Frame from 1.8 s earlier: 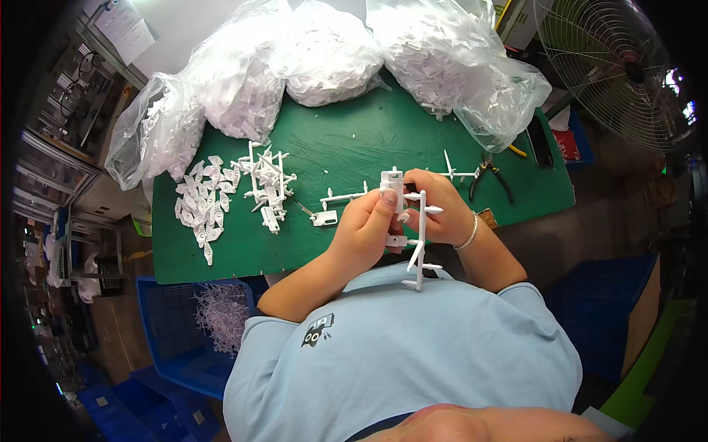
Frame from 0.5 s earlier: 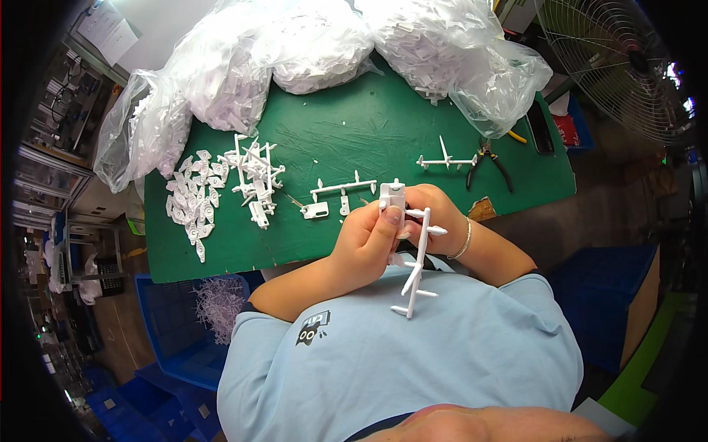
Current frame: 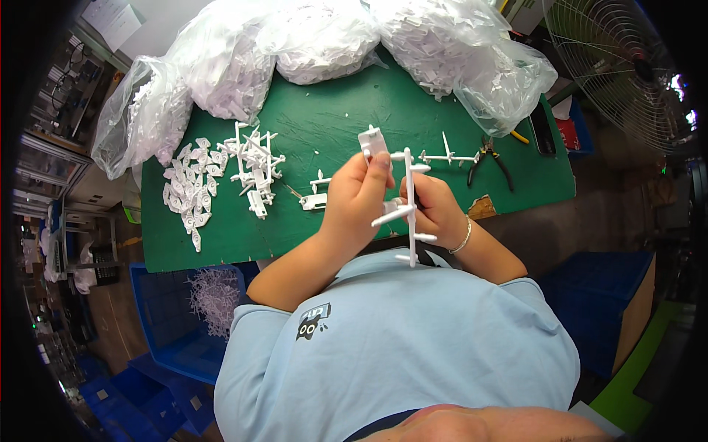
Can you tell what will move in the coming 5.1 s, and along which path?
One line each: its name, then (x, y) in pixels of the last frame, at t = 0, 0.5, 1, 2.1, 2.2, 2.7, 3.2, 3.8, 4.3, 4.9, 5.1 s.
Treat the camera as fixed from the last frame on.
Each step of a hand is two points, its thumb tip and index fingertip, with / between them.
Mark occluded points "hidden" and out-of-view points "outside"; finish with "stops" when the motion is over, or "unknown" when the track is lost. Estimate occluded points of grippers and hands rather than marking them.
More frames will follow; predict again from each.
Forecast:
black trimming knife: (416, 199) hidden hidden hidden hidden (415, 177) (538, 87) (438, 142) (407, 175) (402, 169) (393, 187)
white plastic sprue: (410, 207) (417, 202) (419, 204) (431, 187) (424, 184) (366, 161) stops
white plastic sprue: (322, 181) (322, 181) (322, 181) (322, 181) (322, 181) (322, 181) (322, 181) (354, 189) (369, 168) (407, 208) (413, 220)
white rectangular plastic housing: (373, 143) (377, 142) (376, 147) (395, 126) (398, 128) outside hidden hidden hidden hidden hidden
white rectangular plastic housing: (314, 201) (314, 201) (314, 201) (314, 201) (314, 201) (314, 201) (314, 201) hidden hidden (367, 168) (374, 175)
small white plastic tab: (392, 207) (393, 204) (394, 211) (403, 178) (403, 180) (402, 192) hidden hidden hidden hidden hidden
small white plastic tab: (345, 198) (345, 198) (345, 198) (345, 198) (345, 198) (345, 198) (345, 198) (349, 208) (364, 197) (374, 219) (378, 229)
left hand: (380, 155)/(388, 181) (387, 153)/(389, 179) (387, 161)/(387, 184) (401, 134)/(400, 160) (404, 137)/(403, 160) outside/(433, 21) (391, 34)/(372, 52) (329, 190)/(330, 185) (357, 179)/(365, 163) (354, 174)/(371, 182) (360, 181)/(376, 186)
right hand: (396, 206)/(397, 197) (389, 212)/(397, 209) (390, 217)/(397, 211) (410, 174)/(411, 190) (406, 174)/(406, 189) (408, 184)/(417, 202) (530, 80)/(525, 91) (416, 148)/(427, 154) (396, 189)/(393, 193) (395, 180)/(390, 170) (374, 212)/(376, 184)

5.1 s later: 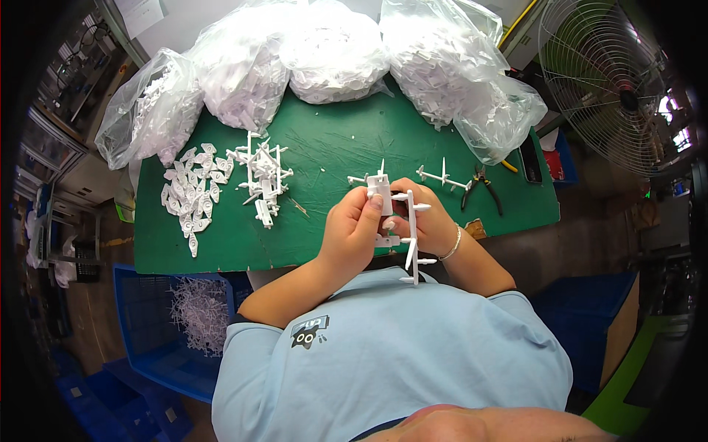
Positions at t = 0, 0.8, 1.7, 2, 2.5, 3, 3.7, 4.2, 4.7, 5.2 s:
black trimming knife: (400, 203) (401, 214) (400, 220) hidden hidden hidden hidden (523, 146) (524, 147) (428, 181)
white plastic sprue: (414, 236) (415, 248) (410, 222) (414, 222) (411, 222) (425, 211) (397, 158) stops
white rectangular plastic housing: (379, 193) (385, 202) (382, 169) (387, 172) (391, 178) (389, 167) (427, 173) (459, 33) hidden hidden
small white plastic tab: (386, 241) (390, 250) (387, 221) (390, 224) (390, 229) (390, 212) (413, 209) hidden hidden hidden
left hand: (370, 196)/(383, 202) (385, 207)/(387, 215) (384, 180)/(382, 194) (387, 186)/(383, 198) (390, 191)/(386, 199) (392, 177)/(391, 189) (428, 174)/(424, 186) (470, 43)/(448, 62) (315, 80)/(296, 100) (262, 167)/(255, 159)
right hand: (382, 226)/(384, 200) (382, 226)/(390, 214) (387, 231)/(393, 227) (380, 232)/(391, 230) (383, 231)/(388, 228) (404, 212)/(406, 233) (435, 179)/(423, 182) (511, 134)/(507, 143) (512, 135)/(514, 151) (413, 183)/(423, 191)

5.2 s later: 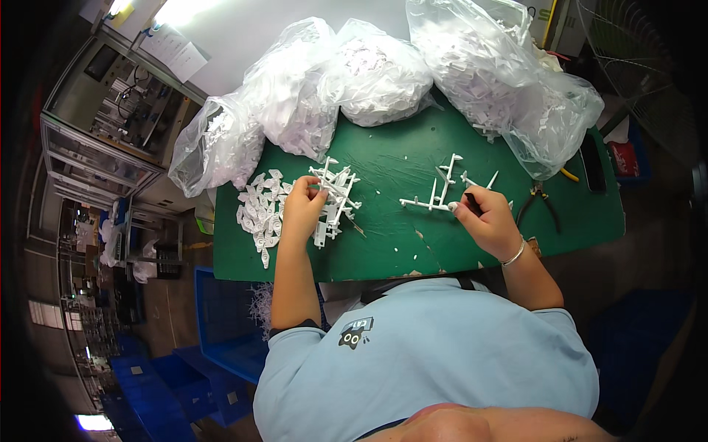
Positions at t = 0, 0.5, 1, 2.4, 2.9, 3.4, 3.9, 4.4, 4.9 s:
black trimming knife: (472, 203) (477, 208) (466, 206) (439, 227) (434, 238) hidden hidden hidden hidden
white plastic sprue: hidden hidden hidden (439, 273) (440, 276) (444, 283) (442, 293) stops
tangled bunch of white sprues: (334, 199) (329, 181) (379, 248) (356, 233) stops
left hand: (323, 190)/(317, 183) (298, 159)/(289, 150) (396, 217)/(413, 209) (407, 236)/(415, 234) (414, 239)/(417, 245) (413, 238)/(421, 244) (415, 244)/(427, 246) (419, 242)/(426, 251) (425, 238)/(431, 247)
right hand: (457, 207)/(469, 214) (459, 209)/(471, 216) (448, 213)/(456, 198) (425, 251)/(425, 226) (418, 257)/(424, 239) (421, 255)/(424, 246) (421, 257)/(424, 253) (422, 257)/(425, 254) (425, 253)/(422, 246)

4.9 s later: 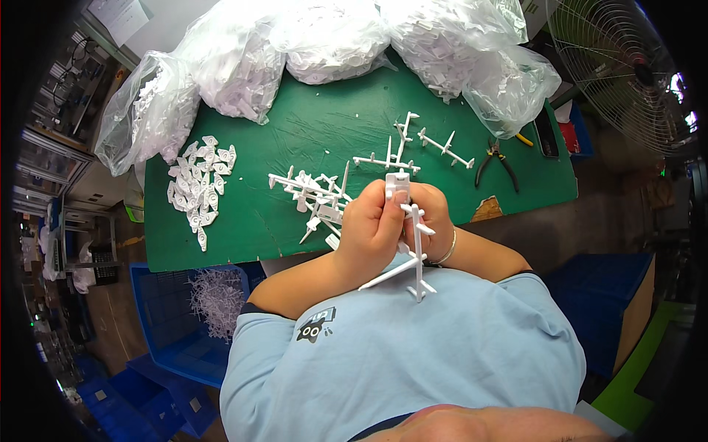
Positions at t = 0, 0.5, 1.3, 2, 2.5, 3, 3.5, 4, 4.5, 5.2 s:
black trimming knife: hidden (414, 203) (418, 198) hidden hidden hidden (411, 179) (496, 126) (551, 92) hidden
white plastic sprue: (418, 253) (402, 212) (411, 207) (420, 201) (422, 201) (421, 197) (450, 156) (450, 156) (450, 156) (444, 152)
white rectangular plastic housing: (397, 187) (369, 149) (371, 167) (380, 163) (383, 164) (389, 159) (394, 141) (462, 22) hidden hidden
small white plastic tab: hidden (380, 209) (383, 209) (392, 206) (394, 208) (396, 201) (402, 177) (518, 123) hidden hidden
left hand: (396, 192)/(401, 203) (374, 155)/(373, 172) (369, 171)/(380, 174) (383, 169)/(386, 169) (385, 172)/(387, 171) (391, 165)/(394, 164) (398, 147)/(398, 151) (469, 30)/(454, 49) (434, 35)/(435, 40) (367, 159)/(377, 123)
right hand: (395, 209)/(389, 203) (406, 218)/(396, 207) (414, 212)/(405, 210) (381, 211)/(388, 203) (382, 212)/(390, 206) (387, 205)/(388, 211) (418, 170)/(413, 199) (507, 126)/(504, 133) (541, 88)/(537, 97) (441, 157)/(454, 137)

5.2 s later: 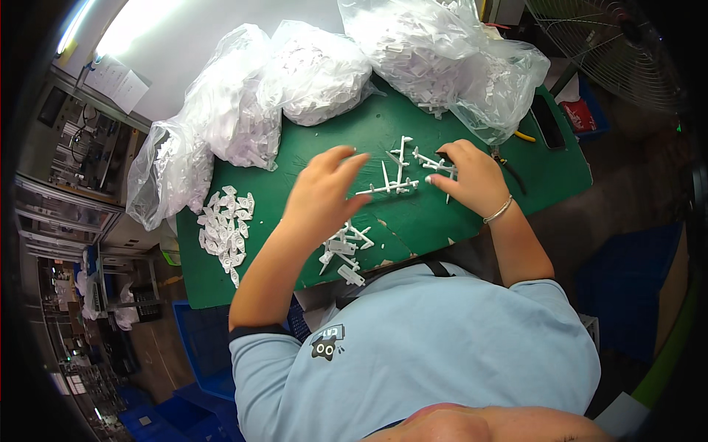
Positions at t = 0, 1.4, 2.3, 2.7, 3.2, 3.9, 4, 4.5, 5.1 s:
black trimming knife: hidden (481, 162) (367, 138) (407, 158) (431, 135) (408, 235) (400, 220) (411, 217) (400, 215)
white plastic sprue: (387, 189) (335, 115) hidden hidden hidden hidden hidden hidden hidden
white plastic sprue: (400, 161) (335, 129) hidden hidden hidden hidden hidden hidden hidden
white plastic sprue: (434, 164) (335, 122) hidden hidden hidden hidden hidden hidden hidden
white plastic sprue: (442, 169) (336, 120) hidden hidden hidden hidden hidden hidden hidden
white sprue with molded parts: hidden (334, 250) (334, 250) (334, 250) (313, 239) (376, 239) (371, 241) (361, 255) (407, 253)
tangled bunch of white sprues: (344, 248) (344, 248) (333, 161) (357, 143) (360, 148) (355, 154) stops
left hand: (364, 194)/(366, 159) (311, 129)/(311, 108) (252, 360)/(241, 362) (310, 271)/(298, 260) (316, 237)/(318, 232) (368, 242)/(386, 237) (357, 235)/(379, 233) (351, 222)/(367, 240) (370, 226)/(371, 211)
right hand: (437, 178)/(447, 155) (466, 160)/(460, 165) (351, 148)/(355, 151) (382, 112)/(380, 127) (410, 141)/(410, 138) (381, 229)/(380, 226) (379, 235)/(381, 231) (398, 203)/(389, 207) (395, 228)/(394, 225)

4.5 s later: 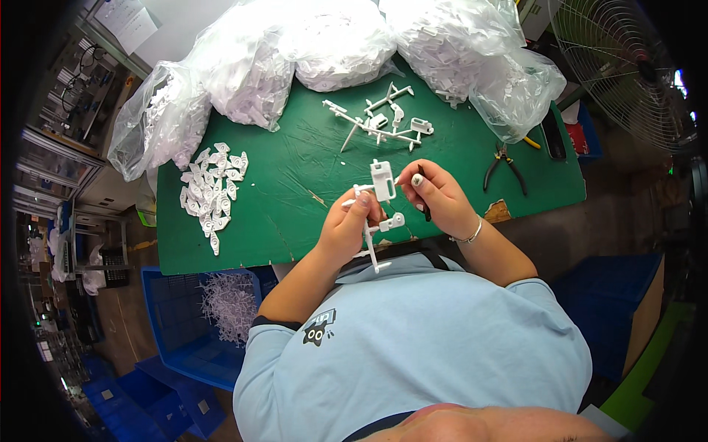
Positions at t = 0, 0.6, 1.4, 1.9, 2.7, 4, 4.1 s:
black trimming knife: (425, 196) (411, 193) (404, 187) (399, 184) (406, 211) (397, 216) (397, 217)
white sprue with molded parts: (367, 229) (415, 232) (380, 144) (373, 145) (398, 157) (402, 169) (403, 170)
left hand: (362, 192)/(374, 214) (380, 199)/(381, 185) (358, 181)/(365, 176) (362, 190)/(367, 189) (381, 200)/(382, 203) (366, 170)/(379, 185) (366, 171)/(379, 187)
right hand: (414, 179)/(402, 183) (405, 205)/(402, 203) (392, 190)/(387, 180) (399, 188)/(390, 181) (390, 223)/(395, 219) (382, 230)/(397, 227) (380, 235)/(397, 226)

